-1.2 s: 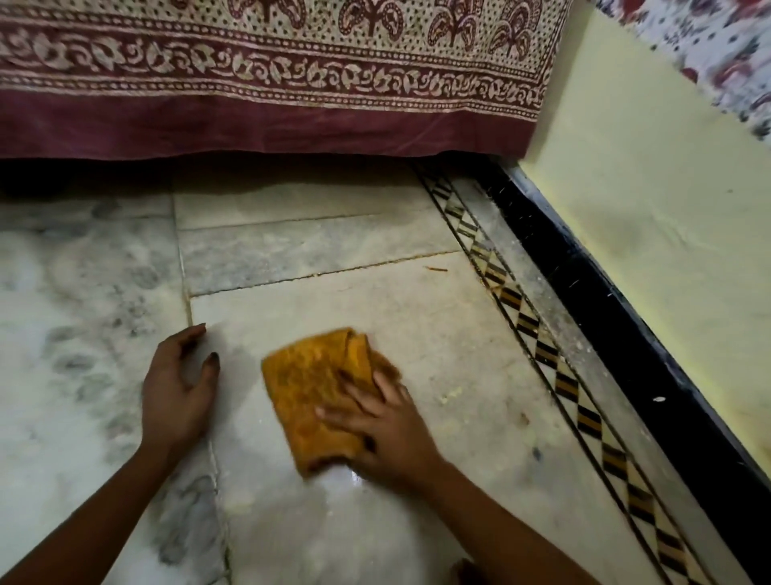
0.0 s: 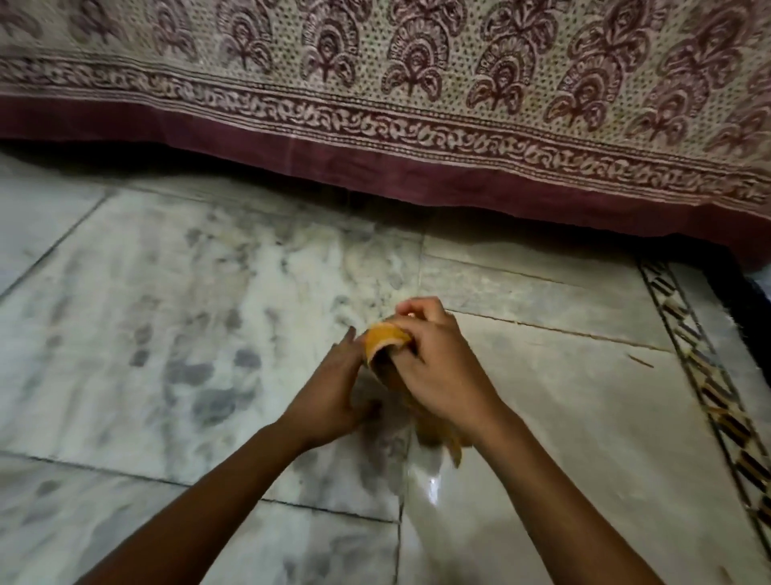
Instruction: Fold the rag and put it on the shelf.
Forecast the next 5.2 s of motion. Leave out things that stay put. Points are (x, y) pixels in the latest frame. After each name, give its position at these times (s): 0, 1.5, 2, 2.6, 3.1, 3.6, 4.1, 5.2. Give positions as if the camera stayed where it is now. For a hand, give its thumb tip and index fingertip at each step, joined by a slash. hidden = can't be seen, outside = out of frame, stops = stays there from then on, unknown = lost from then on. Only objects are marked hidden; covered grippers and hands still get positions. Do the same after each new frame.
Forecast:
yellow-orange patterned rag: (395, 362) (349, 336) (436, 266) hidden hidden hidden hidden hidden
left hand: (386, 401)/(398, 346) (275, 207)/(351, 223) (439, 246)/(437, 255) unknown
right hand: (384, 334)/(369, 321) (355, 314)/(359, 304) (446, 226)/(447, 232) outside unknown

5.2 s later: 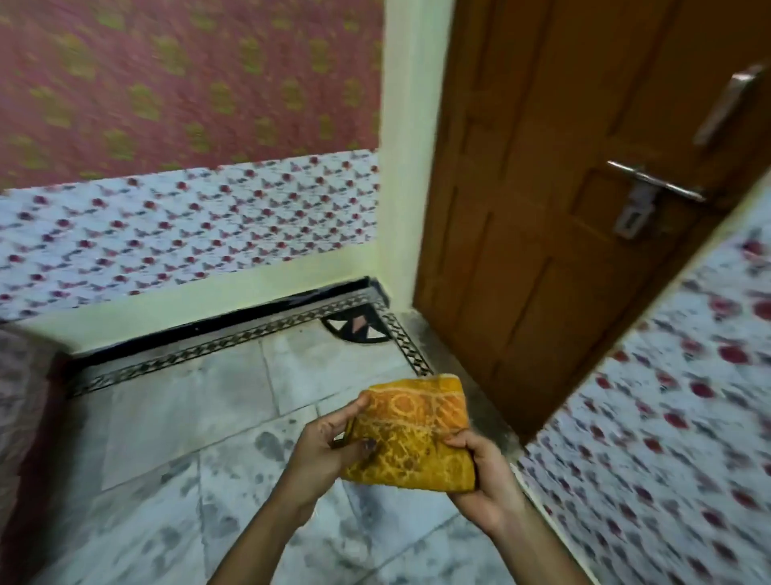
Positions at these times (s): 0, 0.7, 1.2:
yellow-orange patterned rag: (410, 434) outside outside
left hand: (373, 443)/(372, 394) outside outside
right hand: (434, 442)/(419, 415) outside outside

